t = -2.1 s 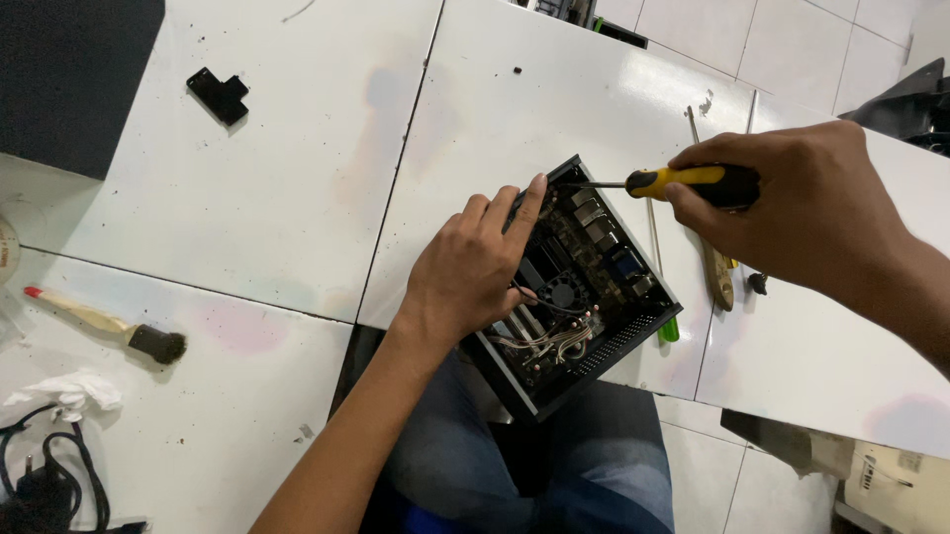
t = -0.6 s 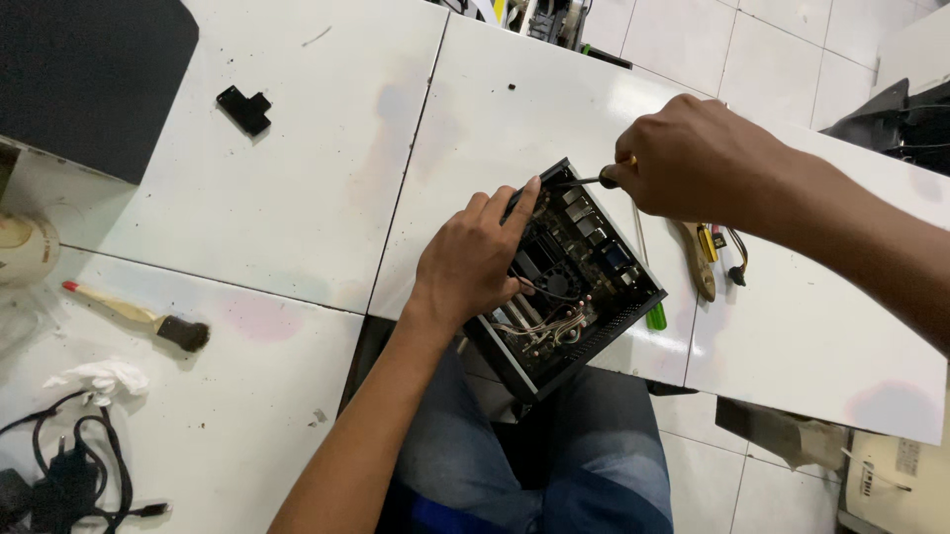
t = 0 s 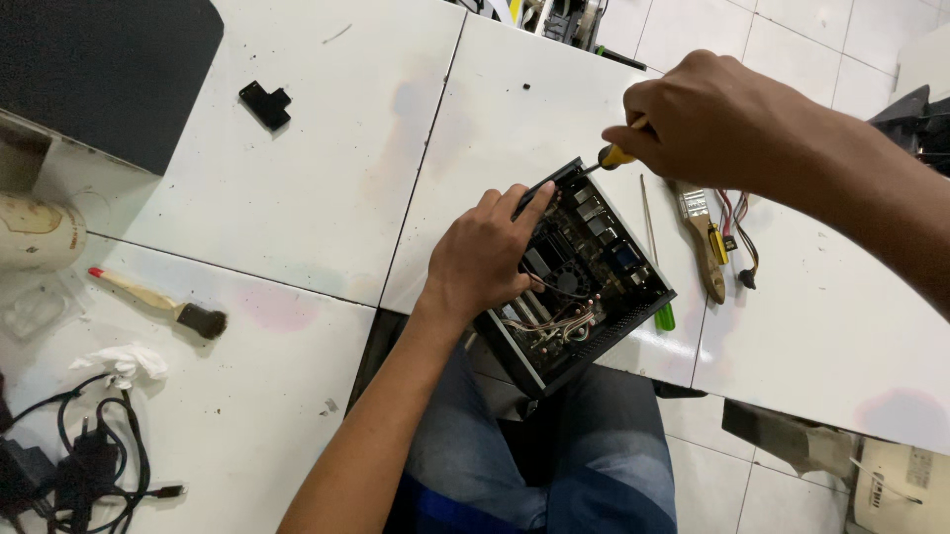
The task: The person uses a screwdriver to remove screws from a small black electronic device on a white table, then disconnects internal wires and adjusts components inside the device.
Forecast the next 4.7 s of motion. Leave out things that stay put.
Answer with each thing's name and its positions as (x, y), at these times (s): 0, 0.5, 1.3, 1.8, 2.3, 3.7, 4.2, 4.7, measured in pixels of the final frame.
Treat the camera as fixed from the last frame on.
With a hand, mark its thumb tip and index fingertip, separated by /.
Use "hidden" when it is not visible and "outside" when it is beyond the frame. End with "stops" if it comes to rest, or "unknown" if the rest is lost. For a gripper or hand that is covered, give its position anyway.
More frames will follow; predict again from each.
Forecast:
right hand: (610, 141)/(662, 146) (608, 161)/(625, 109) (607, 155)/(621, 160) (636, 160)/(596, 168) (592, 180)/(594, 144) (597, 176)/(596, 148) (621, 169)/(603, 152) (647, 186)/(627, 123)

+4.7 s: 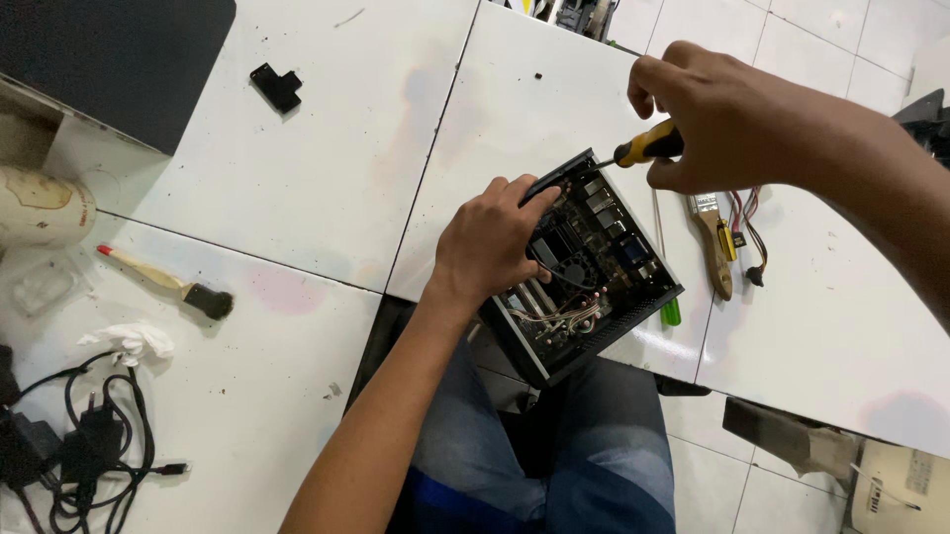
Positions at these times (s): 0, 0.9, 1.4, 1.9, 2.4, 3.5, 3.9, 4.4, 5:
yellow and black screwdriver: (638, 148) (630, 148) (630, 137) (639, 151) (641, 136) (640, 140) (628, 145) (630, 139) (629, 129)
right hand: (661, 177)/(642, 112) (651, 163)/(635, 136) (634, 93)/(677, 107) (647, 130)/(655, 139) (662, 140)/(639, 136) (676, 155)/(647, 109) (622, 110)/(656, 129) (627, 122)/(647, 132) (652, 124)/(636, 113)

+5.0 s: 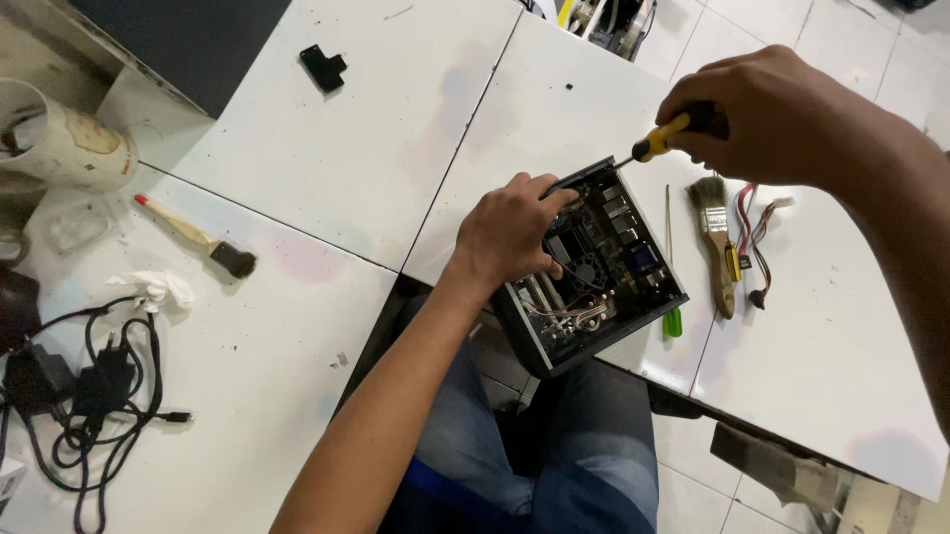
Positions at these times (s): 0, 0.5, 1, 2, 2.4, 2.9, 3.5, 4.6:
right hand: (678, 138)/(664, 127) (682, 178)/(669, 122) (653, 139)/(712, 159) (642, 160)/(635, 141) (635, 96)/(649, 118) (661, 124)/(675, 128) (655, 146)/(649, 128) (682, 101)/(683, 138)

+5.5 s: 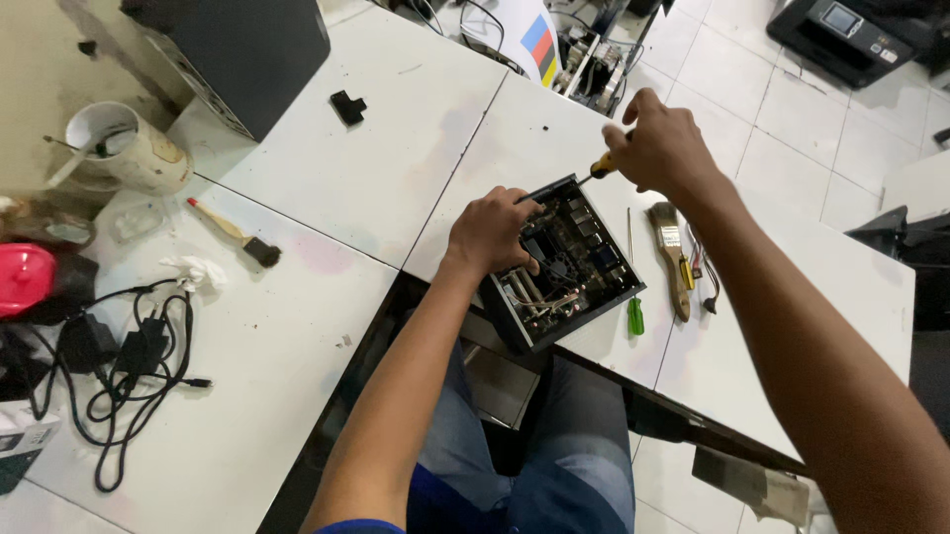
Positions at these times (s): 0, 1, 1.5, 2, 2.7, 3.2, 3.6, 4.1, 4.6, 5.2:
yellow and black screwdriver: (606, 163) (589, 159) (580, 157) (587, 169) (587, 165) (585, 163) (584, 161) (594, 166) (595, 166) (606, 177)
right hand: (605, 131)/(621, 122) (572, 125)/(597, 96) (575, 159)/(568, 142) (587, 129)/(615, 143) (579, 139)/(616, 168) (585, 171)/(596, 157) (587, 160)/(592, 152) (595, 169)/(604, 162) (613, 168)/(594, 159) (610, 176)/(616, 176)

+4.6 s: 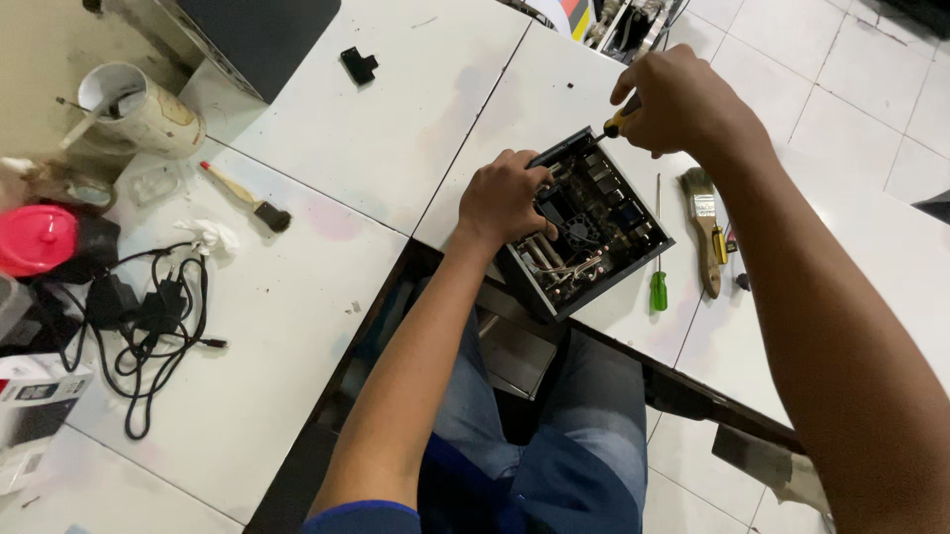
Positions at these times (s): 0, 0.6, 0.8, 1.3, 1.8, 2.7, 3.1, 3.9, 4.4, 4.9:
yellow and black screwdriver: (617, 122) (645, 144) (678, 132) (663, 221) (658, 211) (654, 209) (657, 207) (659, 207) (661, 209) (657, 214)
left hand: (556, 239)/(547, 182) (555, 230)/(545, 180) (552, 232)/(558, 172) (562, 231)/(579, 188) (567, 242)/(581, 190) (580, 225)/(582, 206) (576, 233)/(582, 205) (583, 261)/(594, 215) (606, 270)/(596, 216) (594, 263)/(597, 219)
right hand: (637, 124)/(617, 113) (634, 133)/(641, 133) (662, 129)/(669, 113) (637, 221)/(646, 197) (633, 214)/(645, 194) (626, 213)/(642, 192) stops

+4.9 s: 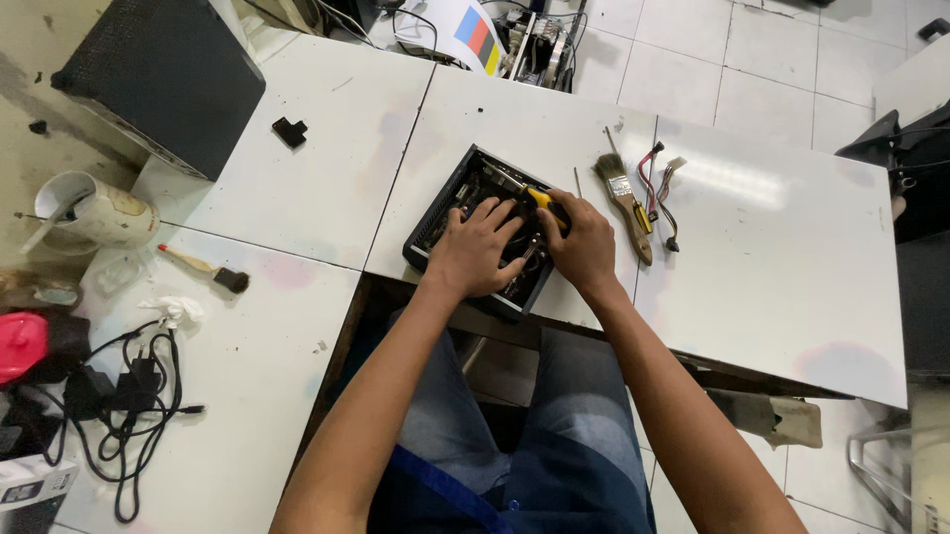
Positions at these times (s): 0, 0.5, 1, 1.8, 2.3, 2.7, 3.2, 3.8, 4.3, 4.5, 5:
yellow and black screwdriver: (540, 199) (541, 197) (540, 197) (592, 196) (589, 223) (582, 214) stops
left hand: (525, 260)/(521, 222) (509, 235)/(519, 220) (519, 266)/(528, 240) (488, 255)/(492, 250) (478, 232)/(477, 227) (477, 219)/(475, 218) (468, 209)/(476, 200) (438, 202)/(451, 193) (431, 195)/(447, 191) (423, 198)/(438, 193) (431, 189)/(447, 186)
right hand: (538, 211)/(548, 191) (539, 212)/(549, 192) (539, 210)/(547, 192) (594, 214)/(604, 192) (581, 252)/(595, 221) (534, 225)/(534, 196) (488, 230)/(483, 208) (514, 249)/(510, 223) (515, 246)/(511, 219) (516, 245)/(515, 214) (508, 258)/(524, 247)

